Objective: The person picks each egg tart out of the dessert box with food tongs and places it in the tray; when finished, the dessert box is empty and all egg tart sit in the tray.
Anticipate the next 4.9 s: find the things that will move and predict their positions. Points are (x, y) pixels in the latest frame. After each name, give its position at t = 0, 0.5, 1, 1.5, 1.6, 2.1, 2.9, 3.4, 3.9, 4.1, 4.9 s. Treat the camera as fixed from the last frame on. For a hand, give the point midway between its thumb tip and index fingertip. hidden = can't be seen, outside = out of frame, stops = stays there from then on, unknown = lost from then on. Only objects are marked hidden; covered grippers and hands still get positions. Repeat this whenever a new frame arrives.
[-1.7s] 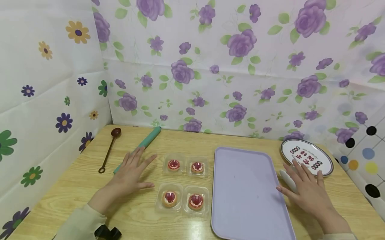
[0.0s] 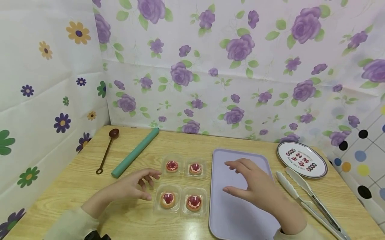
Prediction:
clear plastic dessert box lid: (168, 198) (168, 198) (168, 198) (168, 198) (168, 197) (168, 196) (168, 193) (169, 189) (170, 185) (173, 183) (176, 186)
left hand: (157, 182) (156, 190) (157, 196) (158, 198) (159, 199) (159, 198) (160, 196) (160, 195) (160, 195) (160, 194) (163, 189)
right hand: (221, 174) (188, 184) (168, 188) (161, 192) (161, 193) (162, 192) (161, 188) (160, 184) (163, 182) (164, 180) (176, 181)

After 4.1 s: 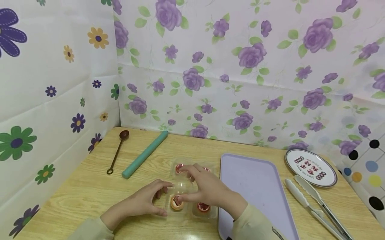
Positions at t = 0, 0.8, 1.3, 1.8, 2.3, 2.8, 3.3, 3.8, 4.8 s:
clear plastic dessert box lid: (183, 185) (187, 189) (185, 196) (185, 197) (186, 201) (183, 210) (180, 222) (172, 229) (170, 228)
left hand: (170, 196) (174, 191) (180, 195) (181, 198) (179, 199) (177, 208) (173, 219) (166, 222) (164, 222)
right hand: (176, 182) (187, 183) (191, 188) (192, 192) (194, 195) (190, 206) (187, 219) (180, 225) (178, 226)

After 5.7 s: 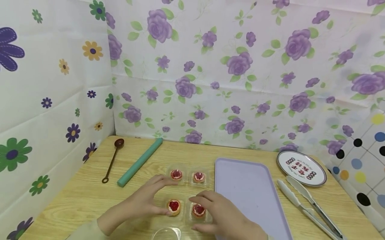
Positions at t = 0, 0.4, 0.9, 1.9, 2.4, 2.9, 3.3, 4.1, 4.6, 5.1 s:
clear plastic dessert box lid: (199, 209) (199, 209) (199, 209) (200, 209) (200, 209) (201, 209) (200, 209) (201, 205) (202, 203) (202, 198)
left hand: (174, 195) (183, 195) (189, 203) (191, 207) (191, 207) (191, 208) (191, 208) (190, 206) stops
right hand: (188, 210) (192, 201) (194, 201) (194, 204) (194, 204) (193, 205) (193, 205) (194, 201) (195, 198) (199, 193)

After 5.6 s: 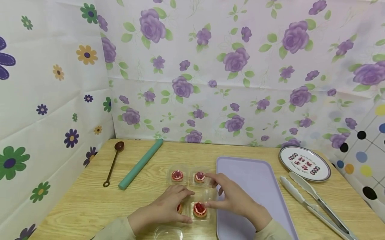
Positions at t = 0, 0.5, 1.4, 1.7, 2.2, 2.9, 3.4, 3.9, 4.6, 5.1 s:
clear plastic dessert box lid: (202, 193) (202, 191) (201, 197) (201, 199) (201, 201) (201, 205) (202, 216) (202, 227) (201, 233) (200, 235)
left hand: (192, 204) (191, 201) (196, 200) (197, 198) (198, 198) (196, 198) (196, 210) (194, 221) (194, 227) (192, 230)
right hand: (202, 187) (205, 185) (204, 188) (205, 190) (207, 192) (208, 198) (210, 211) (210, 222) (207, 231) (205, 234)

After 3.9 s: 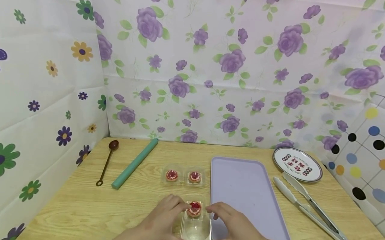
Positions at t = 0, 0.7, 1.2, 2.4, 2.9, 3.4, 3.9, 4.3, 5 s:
clear plastic dessert box lid: (196, 226) (195, 232) stops
left hand: (188, 221) (188, 226) (186, 230) (181, 223) (174, 202) (167, 173) (162, 165) (163, 169) (164, 173)
right hand: (204, 221) (201, 230) (199, 234) (203, 232) (206, 216) (200, 192) (189, 168) (179, 161) (168, 166)

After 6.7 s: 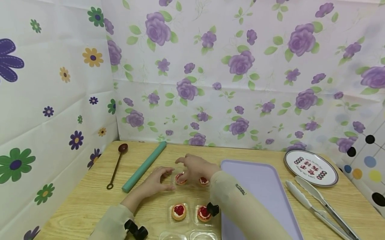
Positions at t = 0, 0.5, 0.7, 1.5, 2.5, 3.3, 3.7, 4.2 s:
clear plastic dessert box lid: (180, 173) (182, 167) (184, 165) (189, 164) (189, 170) (187, 174) (188, 176) (185, 165)
left hand: (174, 176) (174, 176) (174, 176) (175, 169) (183, 171) (184, 174) (183, 173) (179, 163)
right hand: (175, 170) (177, 164) (178, 161) (186, 158) (188, 163) (190, 166) (191, 169) (189, 162)

